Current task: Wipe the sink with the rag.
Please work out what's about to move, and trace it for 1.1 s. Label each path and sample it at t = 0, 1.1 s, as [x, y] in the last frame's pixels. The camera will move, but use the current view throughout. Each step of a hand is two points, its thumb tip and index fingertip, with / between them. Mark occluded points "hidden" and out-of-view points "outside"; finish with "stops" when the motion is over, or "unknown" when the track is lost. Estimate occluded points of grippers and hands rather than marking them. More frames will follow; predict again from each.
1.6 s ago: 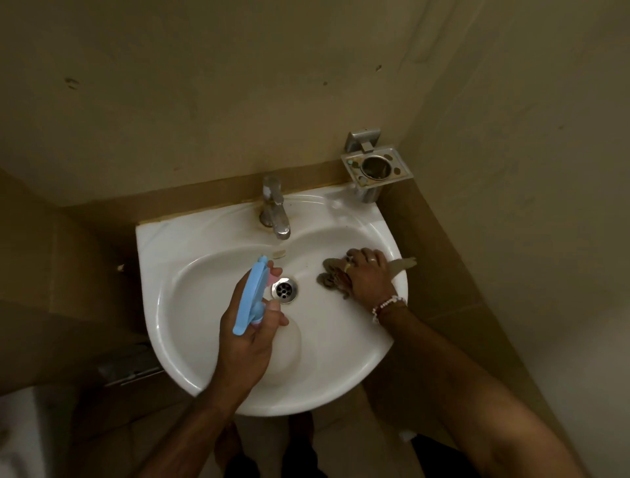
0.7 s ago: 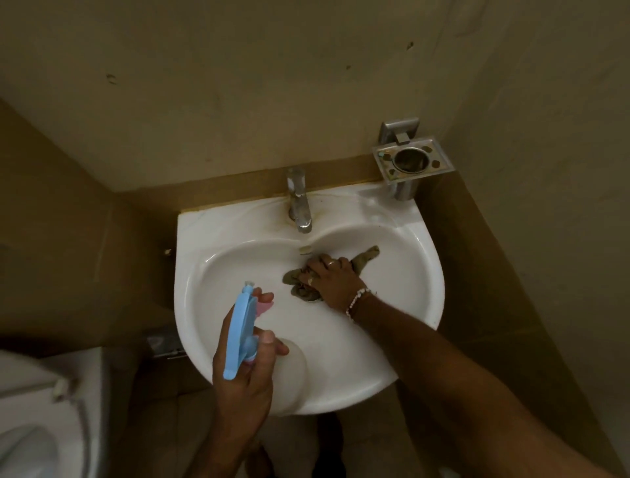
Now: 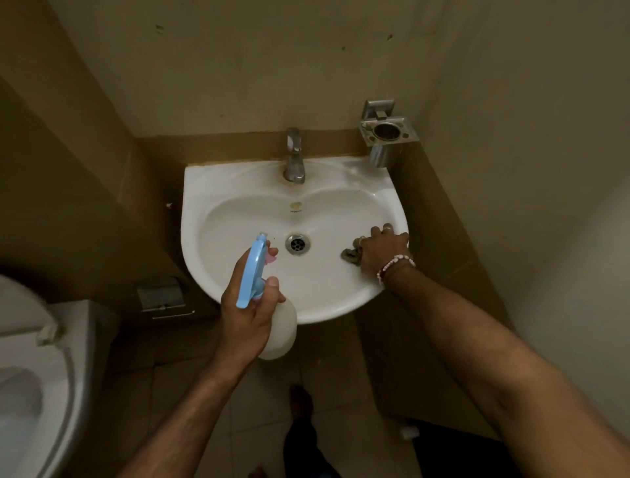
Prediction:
translucent spray bottle with blue head: [266, 304] [248, 312]
olive green rag: [358, 254] [379, 275]
left hand: [272, 274]/[262, 239] [248, 286]/[241, 272]
right hand: [364, 257]/[364, 247] [373, 285]/[385, 271]

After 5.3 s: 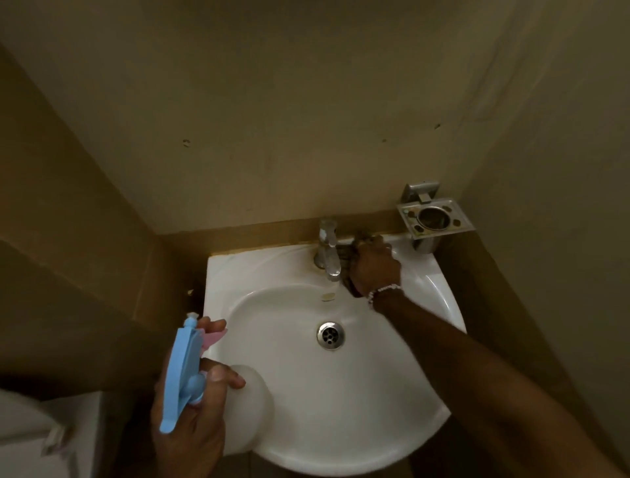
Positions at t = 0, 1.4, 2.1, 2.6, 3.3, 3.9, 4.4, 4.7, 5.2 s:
translucent spray bottle with blue head: hidden hidden hidden hidden hidden hidden [122, 450] [107, 443] [109, 406]
olive green rag: hidden hidden hidden hidden hidden hidden [339, 447] [242, 426] [219, 324]

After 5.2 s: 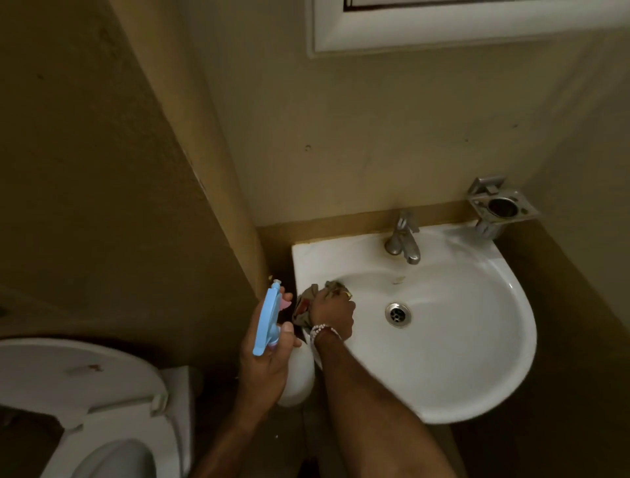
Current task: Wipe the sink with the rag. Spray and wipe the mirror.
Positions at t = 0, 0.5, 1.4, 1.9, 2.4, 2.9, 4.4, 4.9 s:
translucent spray bottle with blue head: [283, 353] [269, 346] [263, 349] [275, 352] [275, 353] [261, 353] hidden hidden
olive green rag: [313, 302] [337, 268] [353, 303] [342, 314] [322, 299] [296, 323] hidden hidden
left hand: [286, 317]/[272, 307] [275, 303]/[261, 303] [263, 326]/[268, 327] [273, 325]/[282, 335] [274, 325]/[281, 334] [267, 316]/[276, 341] unknown
right hand: [328, 286]/[336, 295] [348, 243]/[348, 255] [358, 289]/[342, 292] [349, 295]/[348, 299] [332, 292]/[322, 291] [303, 299]/[299, 312] unknown

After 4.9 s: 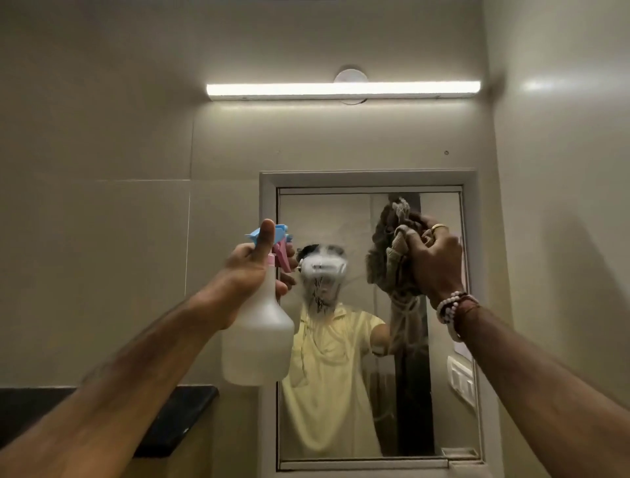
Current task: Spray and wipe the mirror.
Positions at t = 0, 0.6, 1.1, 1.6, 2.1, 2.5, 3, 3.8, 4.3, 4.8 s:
translucent spray bottle with blue head: [260, 317] [260, 301] [318, 293] [336, 331] [288, 342] [275, 334] [262, 336] [241, 320] [226, 358] [234, 397]
olive green rag: [402, 246] [391, 241] [416, 246] [414, 250] [425, 248] [351, 287] [352, 239] [308, 202] [288, 335] [296, 421]
left hand: [272, 218]/[288, 253] [281, 207]/[298, 247] [352, 203]/[352, 241] [367, 240]/[370, 274] [313, 245]/[318, 288] [293, 237]/[303, 274] [278, 241]/[288, 279] [251, 227]/[264, 258] [227, 261]/[256, 295] [245, 290]/[267, 328]
right hand: [406, 225]/[413, 212] [395, 234]/[403, 220] [420, 239]/[432, 227] [417, 261]/[430, 246] [423, 258]/[432, 227] [350, 307]/[349, 279] [345, 253]/[349, 231] [307, 213]/[312, 201] [286, 354]/[286, 341] [299, 445]/[290, 441]

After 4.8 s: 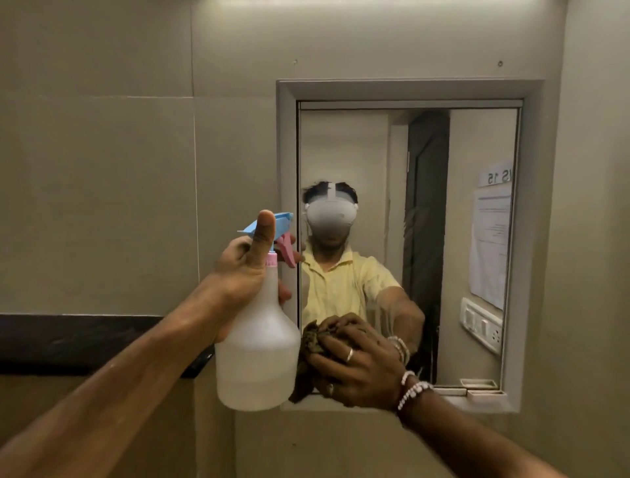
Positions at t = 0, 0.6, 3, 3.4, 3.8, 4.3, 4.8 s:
translucent spray bottle with blue head: [260, 323] [282, 275] [295, 314] [315, 324] [293, 332] [312, 357] [344, 268]
olive green rag: [317, 350] [309, 132] [405, 236] [427, 260] [448, 284] [474, 312] [488, 124]
left hand: [269, 210]/[292, 256] [281, 153]/[298, 196] [299, 192]/[316, 240] [334, 248]/[332, 272] [294, 237]/[311, 263] [320, 273]/[325, 283] [359, 164]/[373, 203]
right hand: [320, 371]/[312, 367] [311, 148]/[315, 138] [393, 262]/[399, 226] unknown

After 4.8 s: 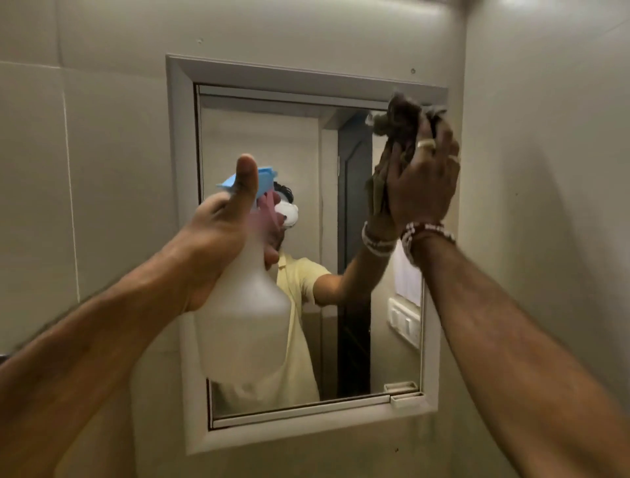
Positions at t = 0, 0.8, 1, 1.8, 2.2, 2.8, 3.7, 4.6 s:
translucent spray bottle with blue head: [246, 286] [133, 229] [138, 249] [93, 370] [101, 359] [144, 332] [152, 330] [156, 365]
olive green rag: [402, 128] [223, 101] [222, 103] [221, 382] [210, 259] [294, 120] [248, 226] [254, 322]
left hand: [253, 160]/[285, 207] [165, 71]/[177, 150] [163, 106]/[179, 173] [87, 197]/[152, 250] [86, 180]/[154, 237] [135, 167]/[185, 225] [134, 151]/[199, 213] [154, 202]/[208, 250]
right hand: [403, 143]/[425, 115] [238, 113]/[237, 76] [235, 113]/[236, 80] [230, 405]/[211, 401] [225, 269]/[206, 259] [300, 129]/[308, 102] [251, 239]/[244, 220] [256, 342]/[243, 330]

